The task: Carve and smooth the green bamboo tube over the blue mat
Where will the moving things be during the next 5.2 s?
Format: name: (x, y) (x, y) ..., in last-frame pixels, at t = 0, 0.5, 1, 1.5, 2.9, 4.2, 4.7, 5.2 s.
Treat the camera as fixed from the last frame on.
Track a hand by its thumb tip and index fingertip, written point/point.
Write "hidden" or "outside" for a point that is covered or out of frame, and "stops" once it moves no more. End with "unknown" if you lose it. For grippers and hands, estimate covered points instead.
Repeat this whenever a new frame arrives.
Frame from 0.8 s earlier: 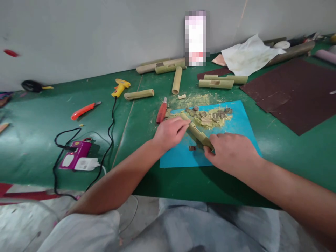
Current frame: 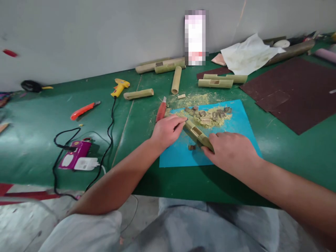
left hand: (185, 123)/(188, 121) (188, 126)/(192, 124) (188, 126)/(192, 124) (188, 129)/(194, 125) (186, 122)/(190, 123) (179, 118)/(183, 116) (180, 118)/(184, 117) (186, 125)/(189, 125)
right hand: (207, 145)/(215, 146) (209, 145)/(214, 148) (210, 144)/(214, 147) (209, 144)/(215, 149) (207, 147)/(214, 149) (208, 145)/(206, 141) (208, 143)/(207, 142) (206, 143)/(207, 145)

